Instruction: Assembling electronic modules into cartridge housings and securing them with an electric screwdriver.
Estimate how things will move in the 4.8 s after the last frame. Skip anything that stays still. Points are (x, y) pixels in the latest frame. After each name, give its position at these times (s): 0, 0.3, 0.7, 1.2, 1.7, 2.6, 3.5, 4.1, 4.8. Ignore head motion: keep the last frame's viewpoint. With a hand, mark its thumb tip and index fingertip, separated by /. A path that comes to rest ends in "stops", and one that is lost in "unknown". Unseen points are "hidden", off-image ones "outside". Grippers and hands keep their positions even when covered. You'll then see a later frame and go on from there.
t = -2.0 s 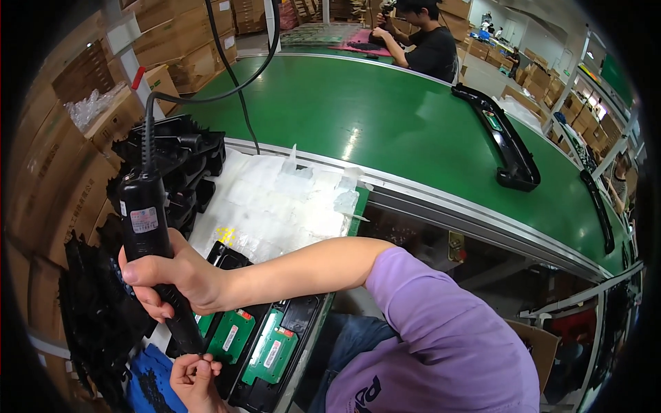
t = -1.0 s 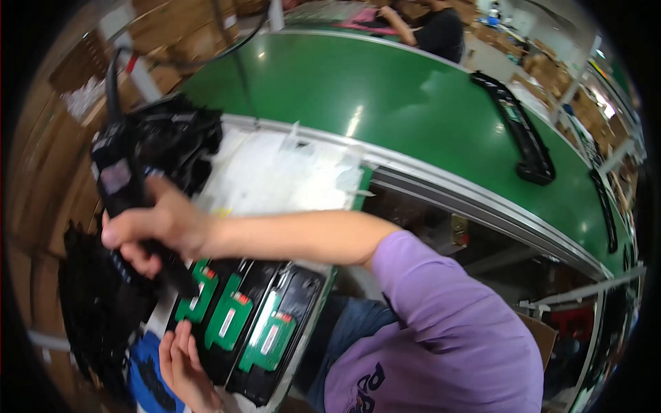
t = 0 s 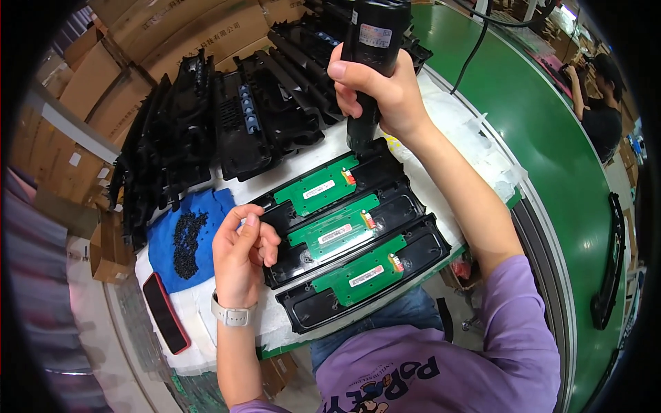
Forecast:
black electric screwdriver: (370, 67) (349, 64) (337, 74) (398, 115) (374, 136) (306, 129) (348, 129) (360, 147) (361, 136)
left hand: (251, 211)/(262, 210) (235, 214)/(248, 213) (243, 207)/(245, 203) (269, 215)/(276, 220) (298, 230)/(294, 228) (249, 211)/(260, 202) (267, 218)/(269, 215) (291, 227)/(293, 228) (291, 225)/(299, 233)
right hand: (335, 68)/(338, 77) (312, 76)/(324, 82) (302, 93)/(315, 94) (467, 52)/(369, 41) (449, 75)/(334, 76) (265, 147)/(276, 156) (384, 80)/(305, 93) (446, 86)/(344, 88) (413, 56)/(348, 70)

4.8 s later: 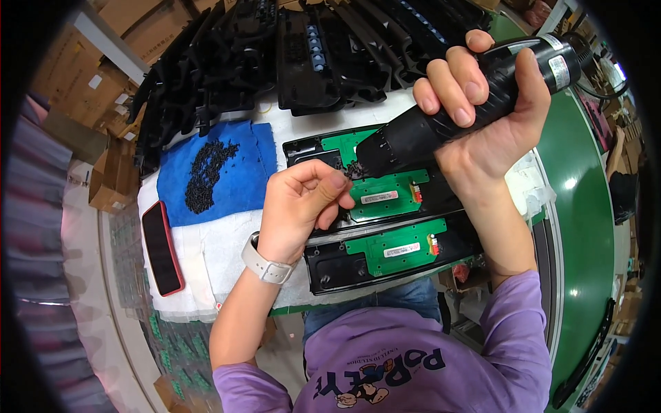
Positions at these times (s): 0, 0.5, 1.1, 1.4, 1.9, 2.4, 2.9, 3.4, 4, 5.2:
black electric screwdriver: (470, 101) (461, 94) (404, 93) (403, 99) (486, 106) (487, 106) (454, 75) (339, 52) (301, 49) (467, 89)
left hand: (343, 174)/(348, 185) (335, 166)/(347, 182) (284, 146)/(301, 151) (295, 148)/(314, 159) (332, 172)/(335, 161) (343, 189)/(341, 178) (326, 164)/(330, 157) (256, 140)/(268, 134) (265, 141)/(269, 140) (338, 177)/(332, 180)
right hand: (533, 56)/(480, 40) (493, 38)/(443, 36) (353, 122)/(353, 114) (348, 141)/(353, 127) (567, 79)/(501, 39) (553, 76)/(490, 43) (493, 20)/(449, 17) (289, 62)/(300, 67) (259, 59)/(275, 69) (535, 55)/(462, 23)

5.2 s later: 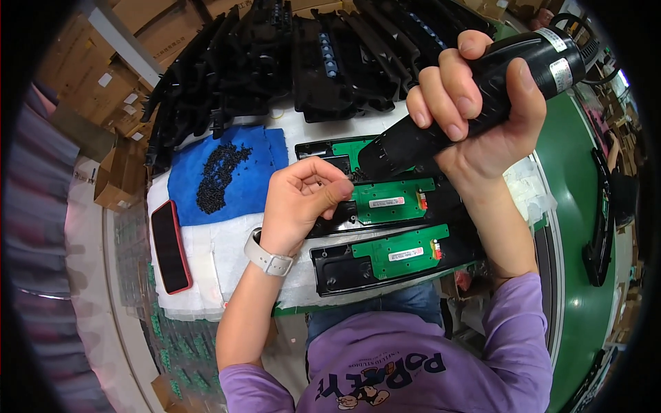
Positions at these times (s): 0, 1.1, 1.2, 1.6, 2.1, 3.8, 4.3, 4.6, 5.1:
black electric screwdriver: (473, 101) (461, 86) (453, 87) (469, 100) (496, 133) (484, 111) (467, 101) (480, 111) (520, 142)
left hand: (350, 181)/(344, 184) (296, 150)/(319, 160) (304, 150)/(321, 161) (346, 174)/(338, 175) (362, 189)/(356, 190) (220, 182)/(211, 178) (212, 170)/(207, 173) (225, 155)/(235, 153) (365, 185)/(368, 189)
right hand: (534, 70)/(470, 42) (433, 87)/(430, 98) (421, 91)/(419, 102) (425, 111)/(424, 121) (567, 116)/(510, 73) (459, 100)/(436, 91) (424, 110)/(421, 110) (431, 137)/(428, 133) (593, 143)/(552, 90)

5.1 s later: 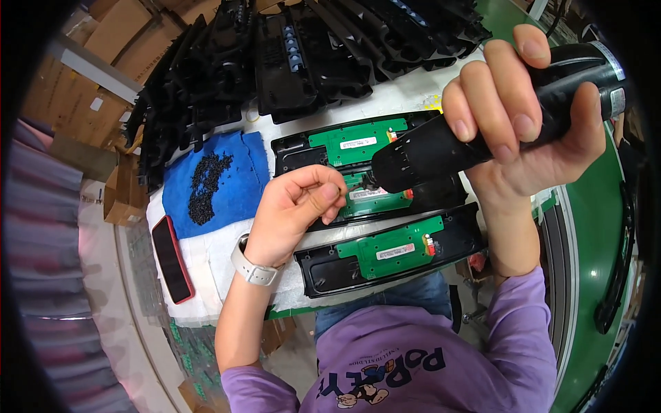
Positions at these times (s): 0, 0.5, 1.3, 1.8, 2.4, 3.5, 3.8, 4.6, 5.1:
black electric screwdriver: (501, 122) (474, 112) (447, 98) (414, 112) (476, 117) (446, 115) (420, 113) (408, 117) (442, 110)
left hand: (337, 185)/(344, 188) (348, 201)/(351, 197) (326, 187)/(329, 186) (325, 184)/(330, 189) (330, 188)/(334, 191) (330, 204)/(325, 187) (325, 190)/(327, 190) (322, 183)/(327, 179) (331, 199)/(331, 186)
right hand: (603, 116)/(535, 44) (563, 86)/(471, 46) (397, 112)/(376, 97) (347, 170)/(358, 141) (575, 99)/(484, 42) (503, 75)/(411, 61) (388, 121)/(355, 103) (379, 133)/(342, 113) (513, 49)/(448, 38)

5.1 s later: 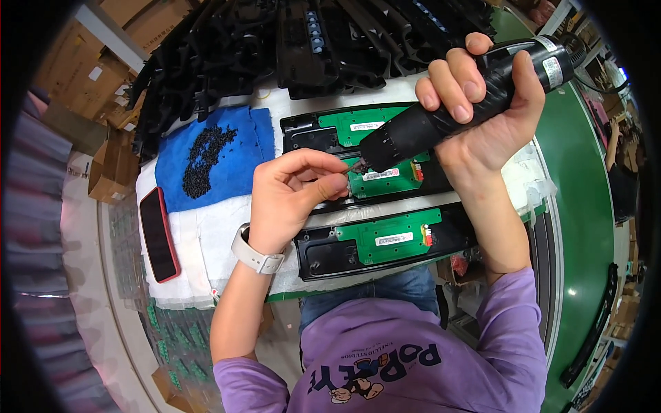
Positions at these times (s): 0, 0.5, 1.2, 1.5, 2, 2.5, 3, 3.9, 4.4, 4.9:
black electric screwdriver: (467, 101) (478, 92) (484, 79) (478, 87) (488, 92) (494, 118) (484, 114) (338, 63) (359, 61) (460, 28)
left hand: (342, 178)/(343, 165) (310, 154)/(304, 138) (315, 187)/(312, 176) (315, 185)/(312, 175) (316, 179)/(312, 172) (357, 186)/(357, 173) (353, 187)/(353, 174) (209, 146)/(206, 148) (273, 145)/(277, 148) (296, 151)/(309, 153)
right hand: (532, 61)/(481, 42) (526, 42)/(479, 36) (454, 69)/(444, 84) (443, 100)/(437, 110) (454, 122)/(441, 116) (573, 99)/(525, 64) (555, 85)/(512, 56) (288, 78)/(304, 91) (307, 131)/(303, 99) (499, 1)/outside

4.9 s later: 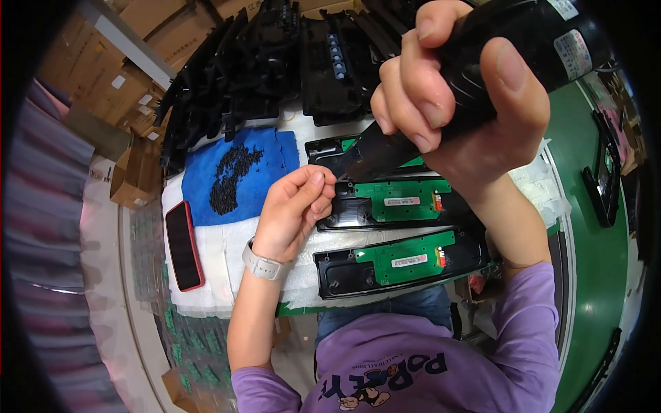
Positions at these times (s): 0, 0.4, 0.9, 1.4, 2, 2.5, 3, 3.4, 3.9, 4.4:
black electric screwdriver: (470, 83) (471, 97) (480, 112) (523, 112) (518, 114) (542, 162) (506, 177) (505, 176) (518, 184) (505, 174)
left hand: (320, 176)/(332, 178) (327, 183)/(338, 177) (346, 198)/(354, 193) (337, 191)/(337, 185) (339, 186)/(343, 188) (342, 186)/(349, 197) (371, 214)/(368, 212) (376, 216)/(377, 207) (346, 188)/(359, 182) (360, 192)/(365, 196)
right hand: (506, 56)/(417, 21) (496, 55)/(410, 40) (526, 62)/(459, 51) (513, 91)/(491, 89) (485, 114)/(481, 121) (603, 154)/(555, 103) (588, 139)/(524, 99) (575, 129)/(512, 106) (522, 194)/(474, 156) (460, 211)/(461, 188)

